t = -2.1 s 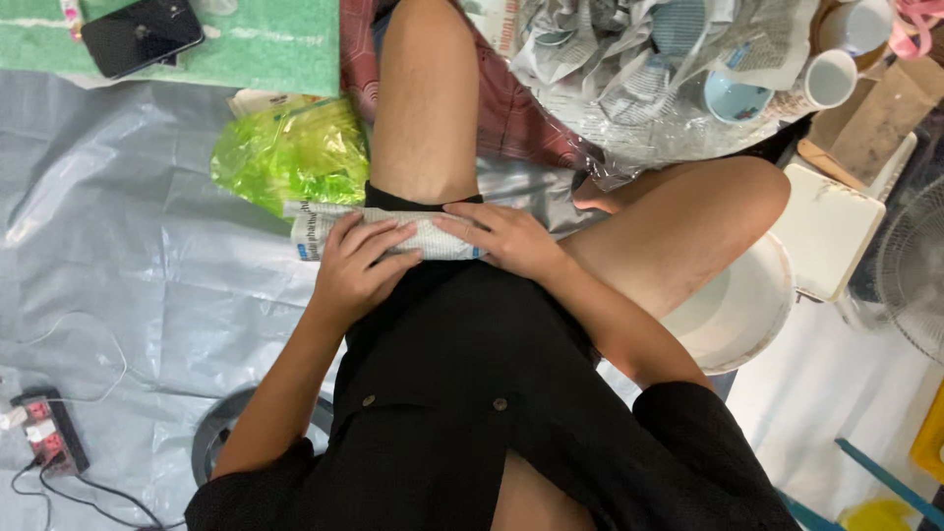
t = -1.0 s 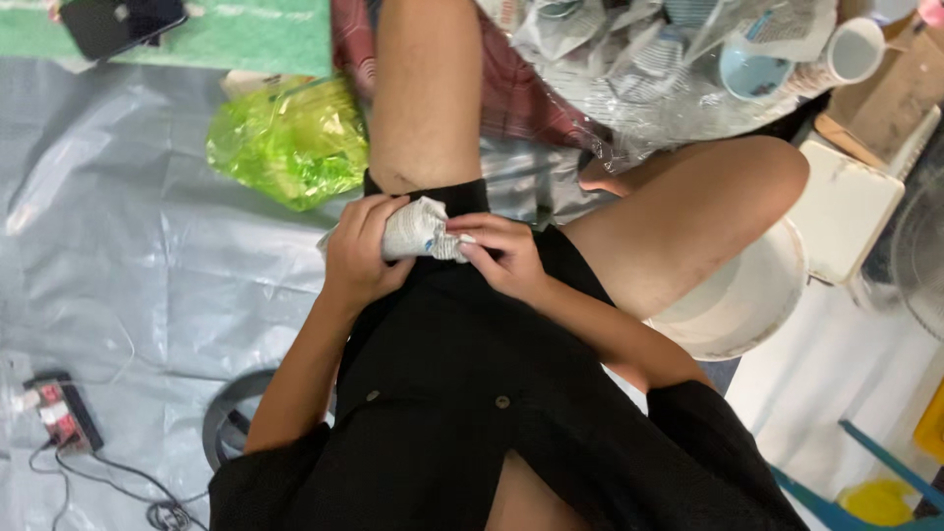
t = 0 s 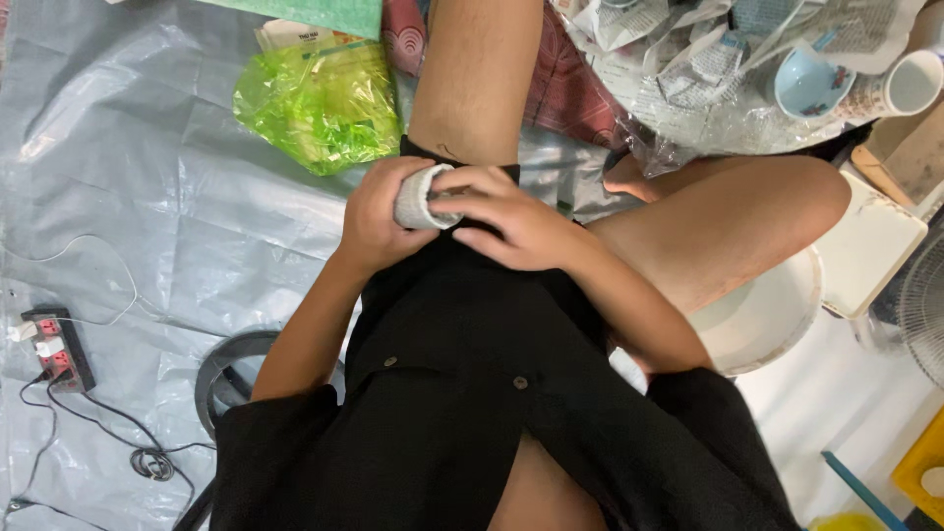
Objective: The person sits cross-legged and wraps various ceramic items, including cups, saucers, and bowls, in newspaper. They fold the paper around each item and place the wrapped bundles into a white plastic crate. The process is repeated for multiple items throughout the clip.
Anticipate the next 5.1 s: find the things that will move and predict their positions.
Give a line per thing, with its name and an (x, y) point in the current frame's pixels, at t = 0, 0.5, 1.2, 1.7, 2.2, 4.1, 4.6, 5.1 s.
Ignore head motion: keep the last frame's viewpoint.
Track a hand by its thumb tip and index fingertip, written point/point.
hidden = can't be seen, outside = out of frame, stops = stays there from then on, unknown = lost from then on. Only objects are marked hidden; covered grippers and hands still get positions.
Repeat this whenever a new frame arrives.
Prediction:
newspaper-wrapped cup: (419, 199) (426, 194) (565, 111) outside outside outside outside hidden
left hand: (447, 219)/(430, 167) (494, 205)/(445, 145) (555, 158)/(600, 67) outside outside outside outside outside
right hand: (465, 238)/(443, 205) (481, 200)/(476, 188) (559, 148)/(574, 92) (598, 35)/outside (557, 65)/(575, 8) (323, 91)/(307, 68) (331, 90)/(321, 75) (260, 84)/(250, 35)

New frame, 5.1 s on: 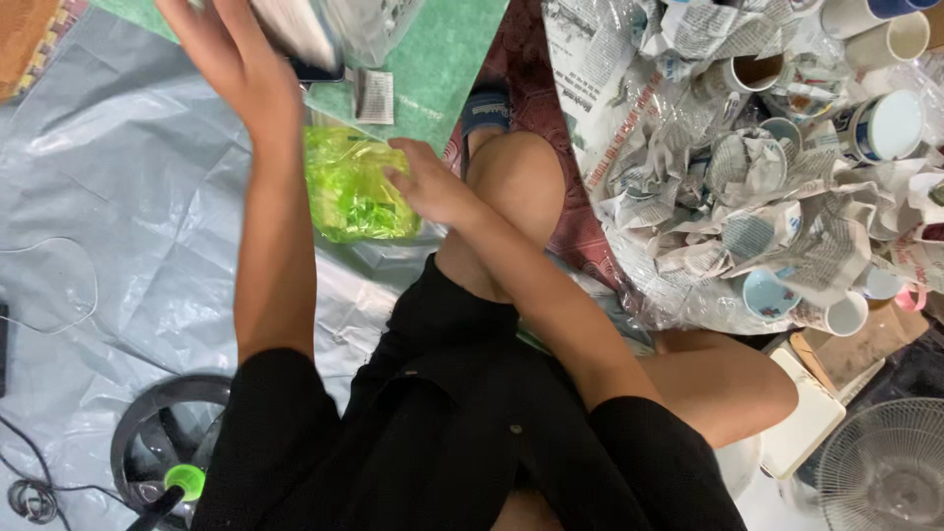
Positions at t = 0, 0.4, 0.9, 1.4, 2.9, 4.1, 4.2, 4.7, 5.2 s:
light blue floral bowl: (770, 292) (770, 292) (770, 292) (770, 292) (770, 292) (791, 307) (784, 319) (515, 211) (500, 228)
newspaper sheet with blue print: (295, 30) (489, 226) (584, 301) (638, 300) (510, 234) (504, 237) (511, 227) (459, 216) (488, 228)
left hand: (253, 37)/(228, 12) (459, 186)/(464, 162) (536, 212)/(552, 210) (607, 281)/(604, 275) (529, 291)/(537, 255) (551, 293)/(572, 265) (551, 290)/(574, 266) (545, 278)/(547, 256) (429, 219)/(399, 183)
right hand: (386, 177)/(389, 138) (506, 258)/(524, 210) (637, 285)/(652, 286) (670, 286)/(680, 283) (598, 245)/(607, 242) (792, 334)/(799, 331) (779, 342)/(786, 342) (529, 272)/(529, 271) (522, 277)/(520, 281)

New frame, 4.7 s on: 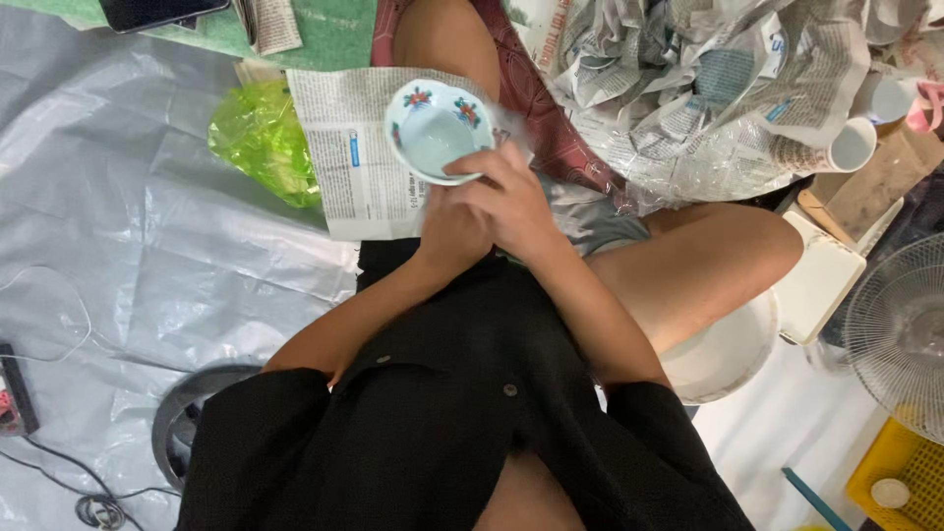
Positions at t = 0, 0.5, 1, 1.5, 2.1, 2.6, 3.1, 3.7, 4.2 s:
light blue floral bowl: (438, 130) (429, 154) (438, 163) (433, 165) (440, 184) (434, 178) (430, 184) stops
newspaper sheet with blue print: (386, 153) (410, 155) (456, 145) (452, 154) (438, 158) (430, 169) (428, 177) (418, 185) (416, 194)
left hand: (498, 202)/(495, 177) (337, 159)/(293, 125) (393, 192)/(407, 168) (440, 195)/(411, 147) (423, 163)/(419, 153) (459, 141)/(461, 100) (419, 141)/(442, 124) (407, 141)/(419, 117) (448, 168)/(452, 129)
right hand: (467, 196)/(463, 194) (466, 204)/(462, 209) (472, 215)/(465, 214) (500, 131)/(492, 129) (444, 196)/(442, 178) (426, 215)/(427, 189) (466, 231)/(471, 205) (438, 237)/(436, 178) (439, 249)/(439, 181)

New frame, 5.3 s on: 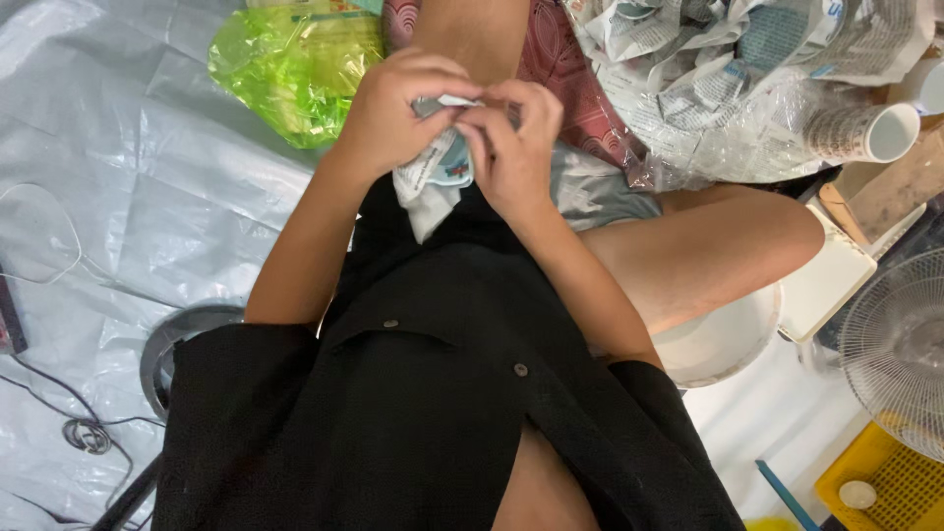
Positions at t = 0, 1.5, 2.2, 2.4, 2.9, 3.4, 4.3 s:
light blue floral bowl: (444, 148) (450, 149) outside outside outside outside outside
newspaper sheet with blue print: (435, 159) (447, 143) outside outside outside outside outside
left hand: (463, 106)/(474, 90) (442, 113)/(439, 82) outside outside outside outside outside
right hand: (457, 132)/(468, 123) (481, 185)/(451, 171) (588, 23)/outside outside outside outside (350, 131)/(351, 71)

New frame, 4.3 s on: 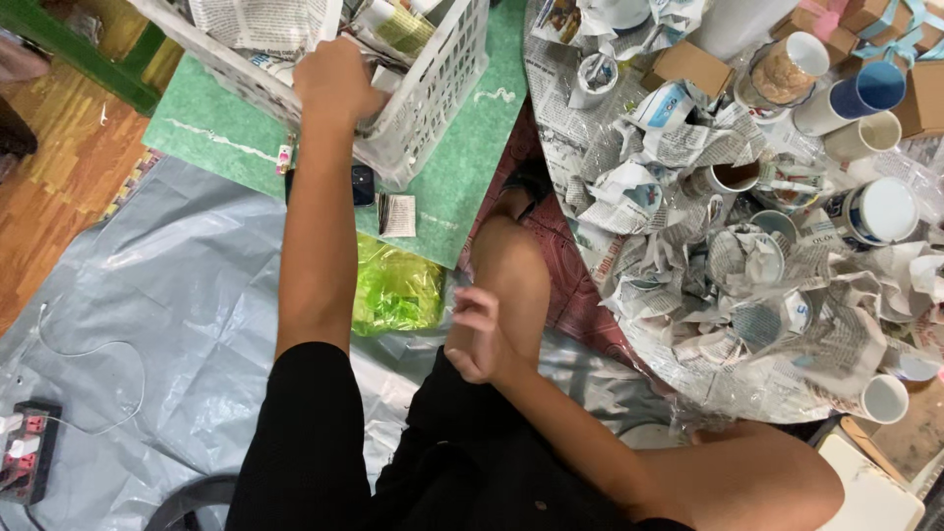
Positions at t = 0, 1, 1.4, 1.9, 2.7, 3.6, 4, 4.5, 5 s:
newspaper sheet with blue headline: (268, 24) (621, 345) (665, 386) (673, 369) (622, 313) (668, 387) (671, 381) (635, 409) (647, 361)
left hand: (379, 93)/(358, 80) (625, 401)/(634, 405) (658, 427)/(675, 433) (649, 358)/(652, 335) (584, 263)/(582, 259) (668, 407)/(673, 379) (657, 405)/(650, 391) (651, 351)/(642, 359) (588, 297)/(582, 308)
right hand: (449, 347)/(459, 310) (654, 367)/(624, 334) (668, 396)/(665, 370) (693, 401)/(702, 389) (651, 375)/(656, 360) (674, 368)/(684, 387) (678, 384)/(706, 383) (661, 374)/(670, 378) (737, 399)/(741, 401)

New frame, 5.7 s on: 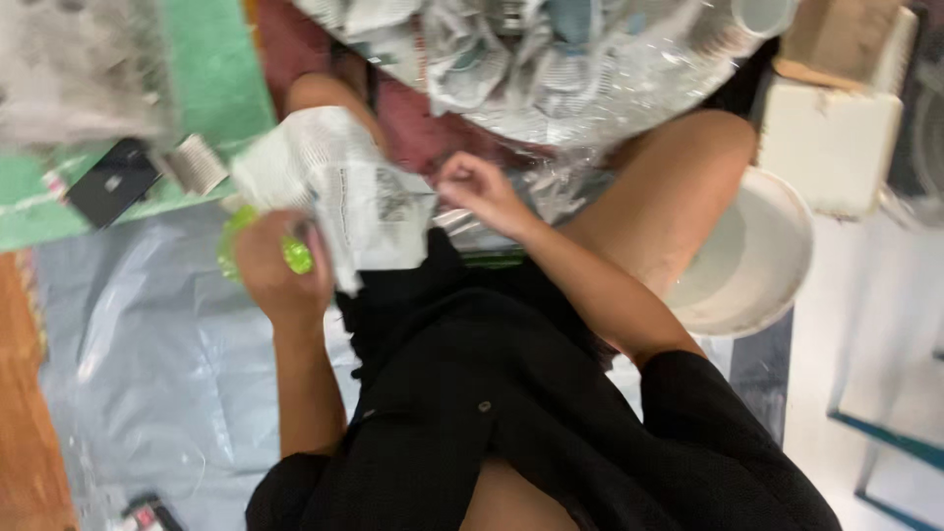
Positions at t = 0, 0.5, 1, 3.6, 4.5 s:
newspaper sheet with blue headline: (342, 192) (380, 197) (362, 183) (359, 177) (349, 161)
left hand: (318, 229)/(302, 214) (380, 197)/(308, 156) (250, 210)/(214, 187) (427, 208)/(426, 192) (293, 176)/(268, 163)
right hand: (443, 191)/(446, 183) (435, 196)/(441, 178) (455, 154)/(459, 142) unknown

